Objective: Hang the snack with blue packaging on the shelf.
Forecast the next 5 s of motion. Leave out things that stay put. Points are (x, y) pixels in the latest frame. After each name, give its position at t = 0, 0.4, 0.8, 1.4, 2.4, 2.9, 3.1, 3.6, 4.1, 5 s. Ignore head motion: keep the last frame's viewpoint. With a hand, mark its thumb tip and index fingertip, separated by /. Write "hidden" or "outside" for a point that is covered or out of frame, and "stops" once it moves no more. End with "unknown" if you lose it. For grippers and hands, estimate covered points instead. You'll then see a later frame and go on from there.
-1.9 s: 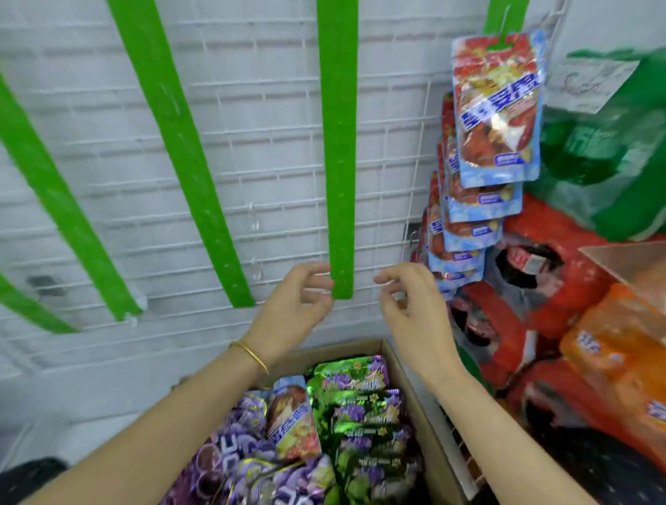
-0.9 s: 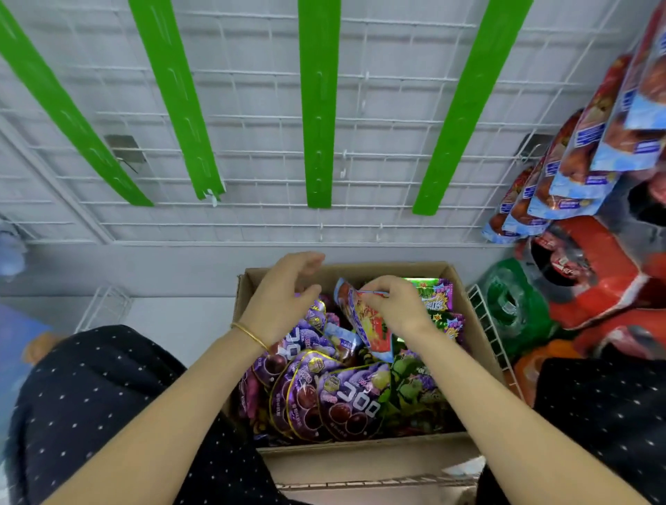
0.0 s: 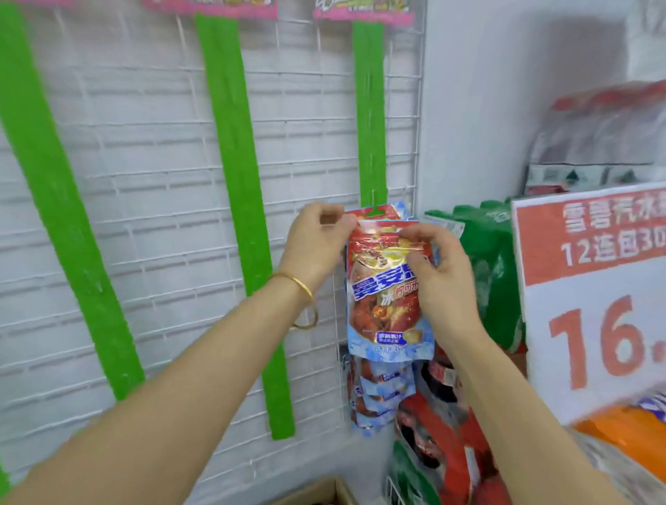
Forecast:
blue and red snack pouch: (388, 292) (391, 219) (388, 206) (381, 228) hidden hidden hidden hidden (390, 246) (390, 246)
blue and red snack pouch: hidden hidden hidden hidden hidden outside outside outside (291, 436) (386, 175)
left hand: (352, 217)/(350, 213) (367, 129)/(359, 137) (366, 128)/(372, 147) (349, 177)/(343, 157) outside outside outside outside (282, 403)/(279, 406) (356, 103)/(362, 107)
right hand: (410, 258)/(400, 232) (407, 186)/(398, 157) (401, 167)/(389, 142) (397, 195)/(397, 186) outside outside outside outside (316, 400)/(326, 388) (393, 118)/(393, 107)

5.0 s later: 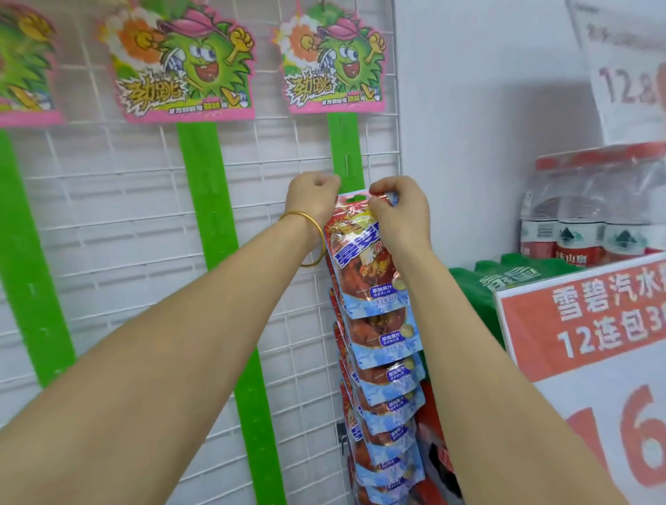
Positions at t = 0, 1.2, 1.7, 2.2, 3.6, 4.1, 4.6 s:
blue and red snack pouch: (367, 255) (358, 291) stops
blue and red snack pouch: outside outside outside outside (360, 205) (361, 225) (351, 226)
left hand: (336, 183)/(342, 187) outside/(205, 479) outside outside (320, 147)/(326, 167) (318, 188)/(331, 193) (266, 353)/(269, 337)
right hand: (373, 195)/(371, 186) (255, 502)/(238, 498) outside outside (365, 151)/(367, 138) (363, 177)/(364, 169) (372, 279)/(371, 257)

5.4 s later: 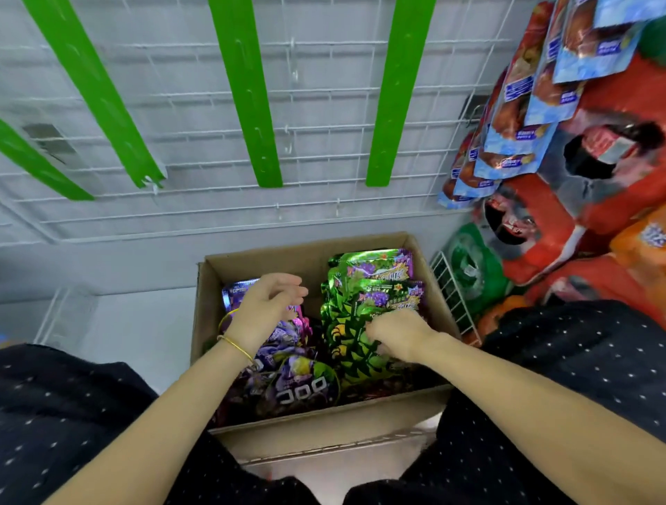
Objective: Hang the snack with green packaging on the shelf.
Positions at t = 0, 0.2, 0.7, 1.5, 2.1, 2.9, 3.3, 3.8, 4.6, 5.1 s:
green cartoon candy packet: (375, 349) (374, 322) (356, 239) (457, 149) (454, 170) (463, 192) (437, 185) (405, 184) (407, 182) (403, 178)
left hand: (297, 289)/(301, 280) (303, 295)/(298, 277) (307, 219)/(313, 216) (353, 153)/(361, 157) (363, 249)/(355, 230) (363, 254)/(358, 250) (371, 101)/(367, 97) (390, 127)/(378, 131) (396, 138)/(380, 157) (393, 132)/(382, 160)
right hand: (383, 337)/(377, 336) (393, 270)/(391, 262) (423, 241)/(431, 226) (474, 135)/(480, 132) (479, 154)/(484, 150) (477, 175)/(482, 171) (446, 170)/(451, 167) (400, 166)/(405, 161) (395, 169)/(400, 166) (397, 152)/(405, 154)

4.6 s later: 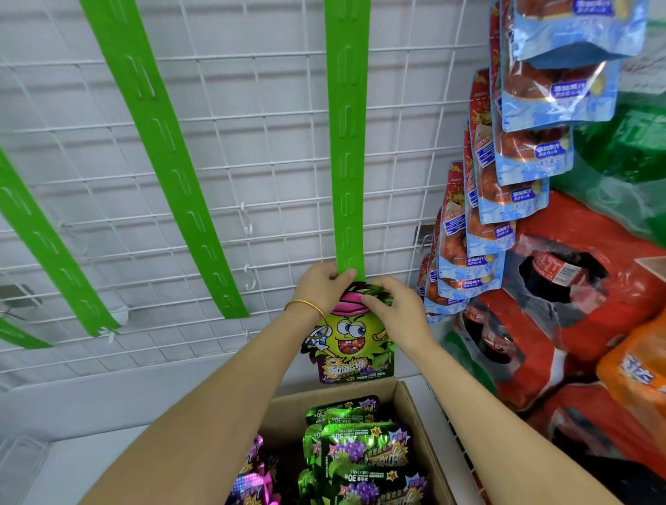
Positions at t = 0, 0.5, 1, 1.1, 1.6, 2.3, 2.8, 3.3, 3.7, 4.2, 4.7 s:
green cartoon candy packet: (351, 333) (348, 327) (347, 330) (345, 330) (343, 325) (346, 363) stops
green cartoon candy packet: hidden hidden hidden hidden outside (342, 401) (309, 376) (356, 318) (363, 315) (358, 301) (349, 315)
left hand: (354, 267)/(339, 288) (349, 263)/(345, 286) (347, 262)/(338, 272) (347, 264)/(344, 281) (320, 313)/(323, 281) (293, 387)/(281, 372) (307, 320)/(308, 312) (341, 230)/(328, 216) (359, 241)/(346, 261) (354, 234)/(351, 261) (343, 235)/(338, 266)
right hand: (358, 295)/(363, 291) (356, 280)/(367, 280) (356, 281)/(366, 286) (355, 284)/(365, 286) (384, 314)/(387, 301) (400, 338)/(406, 341) (355, 334)/(359, 279) (374, 268)/(381, 265) (368, 261)/(384, 272) (370, 251)/(389, 272) (360, 271)/(378, 292)

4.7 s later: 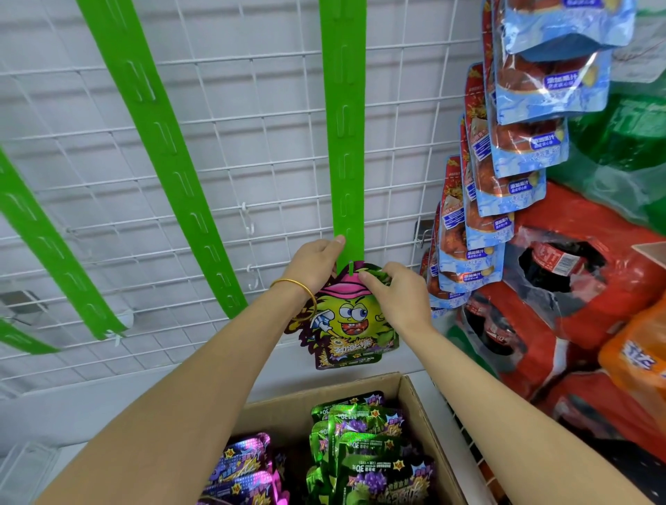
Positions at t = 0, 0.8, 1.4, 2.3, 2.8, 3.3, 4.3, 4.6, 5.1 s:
green cartoon candy packet: (352, 310) (350, 348) stops
green cartoon candy packet: hidden outside (293, 382) (360, 284) (357, 286) (341, 300) (334, 344) stops
green cartoon candy packet: hidden hidden hidden hidden hidden hidden (346, 401) (325, 369) (351, 300)
left hand: (343, 232)/(340, 263) (291, 366)/(300, 353) (296, 330)/(298, 311) (352, 205)/(337, 224) (350, 206)/(352, 223) (312, 257)/(316, 223) (284, 417)/(279, 405) (280, 359)/(269, 366) (343, 235)/(339, 219)
right hand: (361, 268)/(380, 288) (347, 434)/(353, 432) (388, 312)/(399, 267) (372, 225)/(380, 233) (373, 227)/(386, 233) (389, 262)/(400, 237) (393, 343)/(396, 347) (398, 337)/(399, 323) (355, 257)/(369, 251)

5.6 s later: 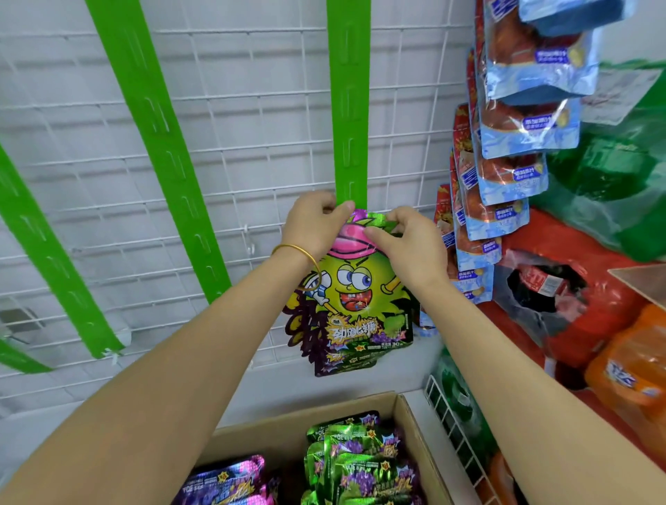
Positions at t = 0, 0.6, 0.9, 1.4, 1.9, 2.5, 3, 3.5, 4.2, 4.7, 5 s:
green cartoon candy packet: (359, 283) (351, 283) (352, 290) (344, 301) (342, 296) (336, 326) stops
green cartoon candy packet: hidden hidden hidden hidden hidden (349, 477) (351, 501) (326, 399) (354, 281) (358, 240) (353, 263)
left hand: (352, 200)/(337, 222) (347, 197)/(341, 216) (338, 228)/(333, 211) (309, 250)/(324, 227) (304, 247)/(324, 225) (275, 380)/(290, 358) (279, 413)/(285, 392) (281, 392)/(268, 374) (349, 176)/(338, 176) (347, 145)/(343, 168) (346, 146)/(341, 171)
right hand: (364, 224)/(379, 223) (366, 222)/(381, 221) (362, 232)/(377, 229) (356, 233)/(370, 233) (361, 235)/(373, 238) (344, 470)/(335, 447) (343, 453)/(343, 449) (394, 357)/(397, 348) (359, 219)/(365, 217) (362, 167)/(377, 176) (359, 191)/(377, 202)

